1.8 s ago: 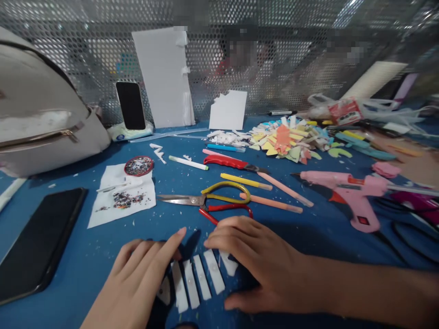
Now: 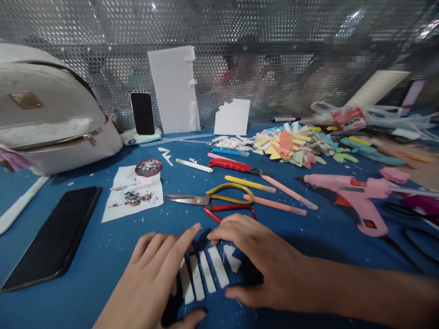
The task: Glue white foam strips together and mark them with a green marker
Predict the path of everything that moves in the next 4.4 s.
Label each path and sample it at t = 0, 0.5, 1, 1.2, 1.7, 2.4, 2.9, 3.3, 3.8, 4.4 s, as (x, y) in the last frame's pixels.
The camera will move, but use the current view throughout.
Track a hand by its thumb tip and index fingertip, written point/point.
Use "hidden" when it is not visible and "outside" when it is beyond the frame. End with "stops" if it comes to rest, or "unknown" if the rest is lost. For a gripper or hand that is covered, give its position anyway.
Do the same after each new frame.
left hand: (189, 289)/(199, 226) (184, 285)/(192, 225) (183, 281)/(191, 226) (185, 284)/(191, 227) (185, 285)/(192, 227) (200, 285)/(206, 228) (203, 290)/(206, 227) (193, 285)/(197, 227) (188, 282)/(191, 227) (194, 314)/(183, 223)
right hand: (228, 297)/(212, 240) (230, 292)/(218, 237) (229, 290)/(216, 237) (227, 289)/(215, 237) (229, 295)/(216, 239) (213, 310)/(198, 250) (213, 305)/(198, 250) (222, 303)/(205, 247) (222, 308)/(207, 246) (238, 293)/(219, 241)

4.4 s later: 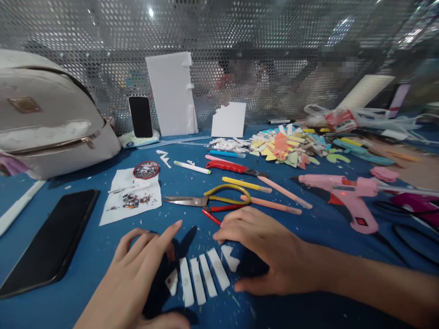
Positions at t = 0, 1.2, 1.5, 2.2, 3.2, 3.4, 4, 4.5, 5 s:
left hand: (192, 314)/(181, 224) (167, 278)/(177, 232) (167, 279)/(176, 232) (166, 278)/(175, 232) (176, 290)/(183, 229) (174, 289)/(182, 231) (171, 289)/(183, 235) (171, 285)/(180, 233) (171, 288)/(180, 234)
right hand: (235, 292)/(217, 241) (235, 276)/(217, 244) (234, 280)/(218, 245) (233, 282)/(217, 246) (232, 290)/(216, 247) (232, 288)/(216, 247) (231, 288)/(216, 246) (232, 288)/(215, 251) (230, 291)/(213, 252)

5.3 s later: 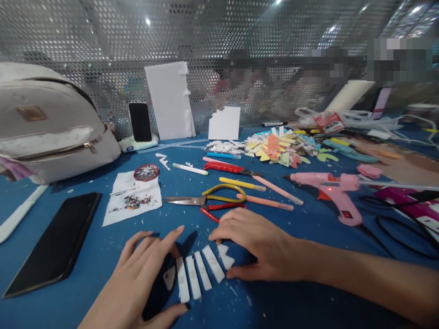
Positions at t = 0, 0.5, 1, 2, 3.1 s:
left hand: (175, 286)/(181, 230) (186, 281)/(193, 227) (183, 278)/(194, 228) (181, 276)/(193, 229) (179, 283)/(181, 228)
right hand: (227, 280)/(212, 243) (218, 293)/(201, 248) (217, 289)/(200, 247) (217, 290)/(200, 247) (229, 277)/(211, 240)

